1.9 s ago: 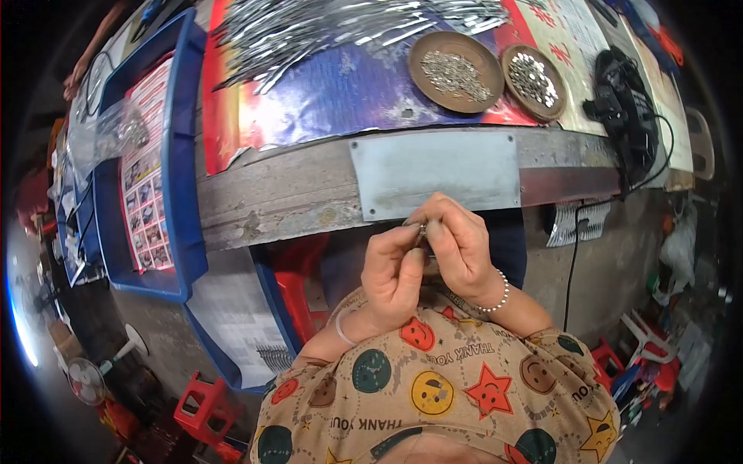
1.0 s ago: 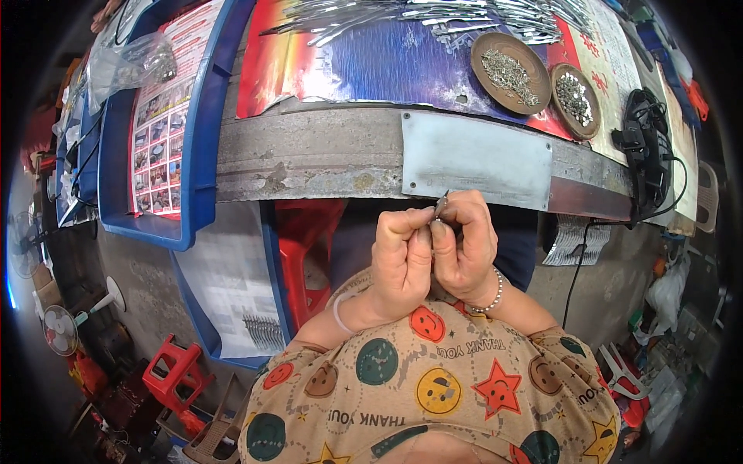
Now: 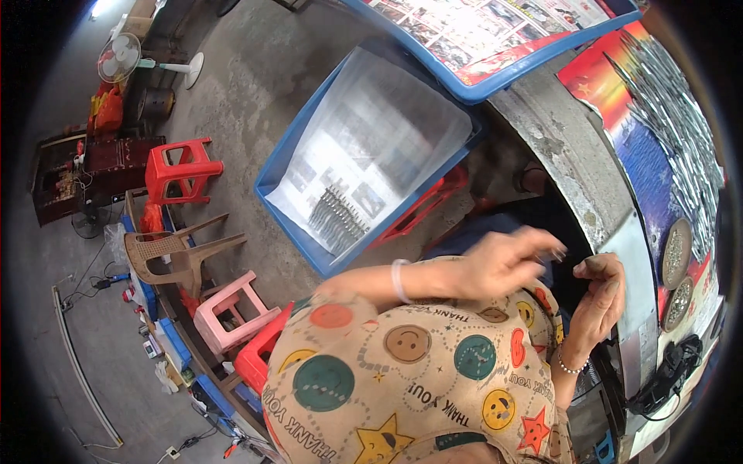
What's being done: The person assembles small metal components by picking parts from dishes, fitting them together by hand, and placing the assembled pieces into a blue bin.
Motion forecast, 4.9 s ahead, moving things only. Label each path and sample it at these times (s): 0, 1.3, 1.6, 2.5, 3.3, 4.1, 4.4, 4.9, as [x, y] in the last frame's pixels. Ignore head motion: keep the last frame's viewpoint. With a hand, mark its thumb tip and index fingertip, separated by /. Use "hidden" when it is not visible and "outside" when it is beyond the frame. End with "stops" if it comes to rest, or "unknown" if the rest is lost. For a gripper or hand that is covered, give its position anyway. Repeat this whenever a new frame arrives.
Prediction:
slim silver metal strip: [555, 253] [313, 191] hidden hidden hidden hidden hidden hidden
left hand: [536, 268]/[558, 246] [309, 194]/[311, 189] [325, 194]/[328, 182] outside outside [681, 258]/[672, 286] outside unknown
right hand: [612, 278]/[590, 266] [526, 275]/[531, 266] [525, 279]/[530, 271] [651, 408]/[680, 393] unknown

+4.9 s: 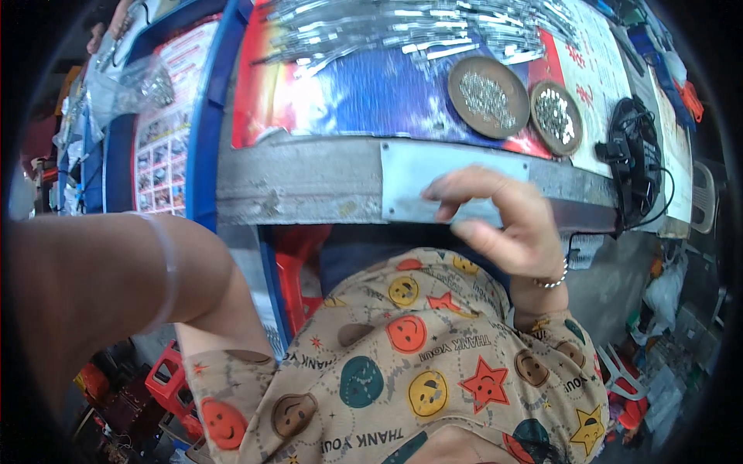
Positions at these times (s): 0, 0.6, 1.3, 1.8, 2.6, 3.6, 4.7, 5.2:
slim silver metal strip: hidden hidden [277, 60] [417, 200] [445, 229] [412, 293] [457, 217] [460, 220]
tiny metal pin: hidden hidden hidden hidden hidden hidden [457, 174] [459, 212]
left hand: [129, 125]/[151, 98] [286, 73]/[288, 58] [265, 80]/[268, 64] [400, 214]/[405, 202] [432, 235]/[446, 221] [515, 301]/[537, 268] [434, 232]/[446, 216] [432, 226]/[448, 215]
right hand: [464, 224]/[448, 195] [389, 263]/[374, 249] [388, 259]/[376, 243] [430, 207]/[422, 193] [501, 117]/[501, 96] [508, 97]/[502, 84] [467, 183]/[470, 170] [462, 217]/[466, 203]

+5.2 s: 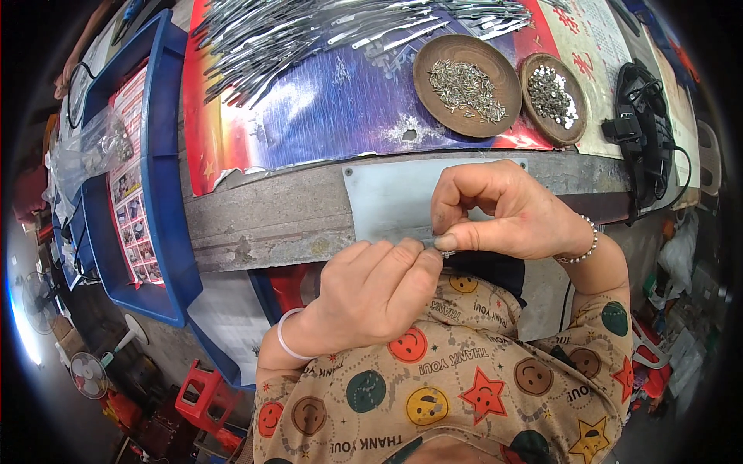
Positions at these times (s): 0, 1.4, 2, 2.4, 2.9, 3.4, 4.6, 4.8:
slim silver metal strip: [445, 253] [427, 242] [441, 263] [447, 266] [447, 263] [443, 220] [455, 250] [438, 248]
small round metal cap: hidden hidden hidden hidden hidden [447, 216] [460, 249] [443, 247]
left hand: [415, 258]/[429, 250] [416, 249]/[421, 240] [428, 266]/[437, 255] [434, 270]/[446, 258] [429, 264]/[439, 254] [430, 241]/[445, 214] [445, 271]/[450, 248] [433, 265]/[433, 240]
right hand: [445, 254]/[450, 233] [447, 263]/[443, 248] [564, 146]/[567, 141] [554, 131]/[559, 122] [547, 143]/[555, 128] [449, 247]/[460, 236] [469, 203]/[517, 150] [450, 217]/[507, 149]

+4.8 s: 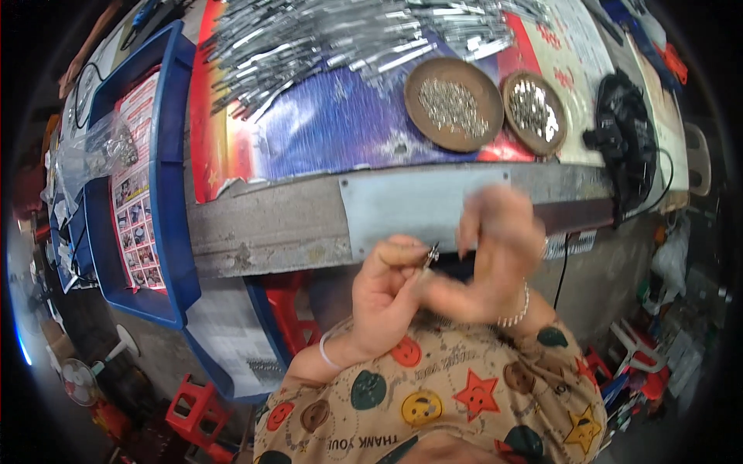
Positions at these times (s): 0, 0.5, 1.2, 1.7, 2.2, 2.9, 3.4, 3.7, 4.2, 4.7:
slim silver metal strip: [431, 255] [435, 261] [430, 250] [482, 226] [471, 229] [480, 232] [444, 234] [446, 254] [439, 270] hidden
left hand: [426, 271]/[426, 247] [427, 285]/[428, 271] [418, 265]/[431, 245] [456, 238]/[477, 225] [448, 249]/[476, 230] [458, 245]/[486, 229] [445, 261]/[449, 240] [429, 274]/[437, 241] [429, 289]/[427, 264] [373, 274]/[362, 238]
right hand: [442, 225]/[493, 162] [441, 245]/[473, 184] [529, 204]/[522, 199] [570, 224]/[542, 216] [555, 215]/[537, 214] [533, 211]/[530, 209] [500, 245]/[502, 240] [446, 272]/[453, 259] [429, 274]/[439, 261] [408, 282]/[413, 273]

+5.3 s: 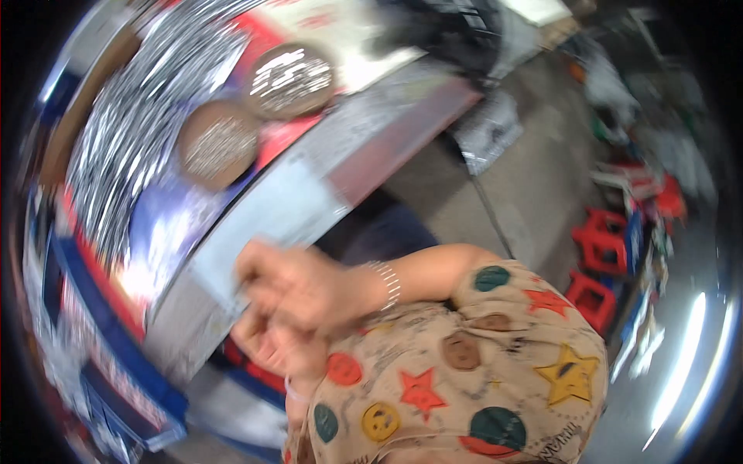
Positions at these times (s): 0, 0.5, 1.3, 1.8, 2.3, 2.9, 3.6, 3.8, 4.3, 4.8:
slim silver metal strip: hidden [272, 297] [277, 297] [279, 298] [280, 299] [278, 298] [279, 297] [288, 284] [267, 291] [290, 288]
left hand: [278, 325]/[255, 310] [288, 312]/[272, 309] [289, 313]/[265, 296] [292, 316]/[271, 303] [290, 312]/[274, 306] [293, 319]/[276, 310] [286, 311]/[262, 294] [292, 311]/[281, 281] [285, 316]/[261, 298] [274, 310]/[266, 281]
right hand: [250, 311]/[247, 294] [268, 304]/[277, 296] [279, 305]/[276, 292] [280, 305]/[280, 293] [286, 305]/[288, 296] [284, 305]/[280, 294] [278, 287]/[282, 290] [283, 276]/[285, 273] [270, 305]/[269, 291] [275, 291]/[278, 282]

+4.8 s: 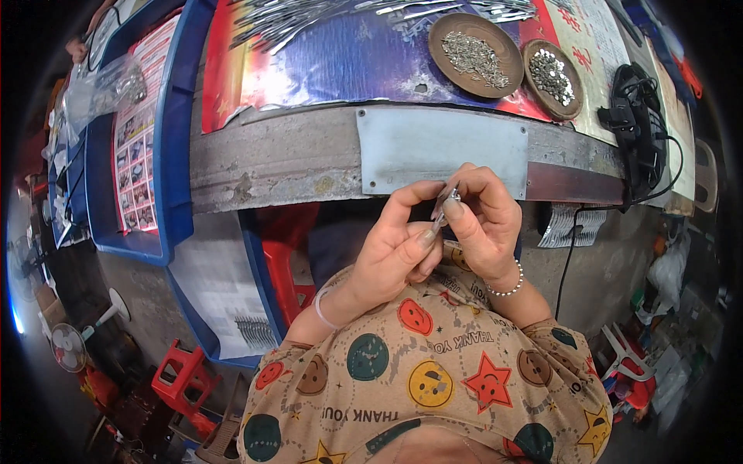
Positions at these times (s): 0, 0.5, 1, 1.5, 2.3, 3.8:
slim silver metal strip: [443, 211] [435, 224] [407, 216] [243, 294] [243, 321] hidden
left hand: [404, 215]/[405, 184] [420, 243]/[427, 207] [401, 226]/[407, 192] [251, 300]/[246, 292] [242, 324]/[240, 321] [314, 53]/[315, 37]
right hand: [444, 203]/[449, 199] [426, 226]/[437, 221] [417, 216]/[420, 206] [371, 223]/[369, 217] [365, 255]/[362, 242] [416, 246]/[417, 232]

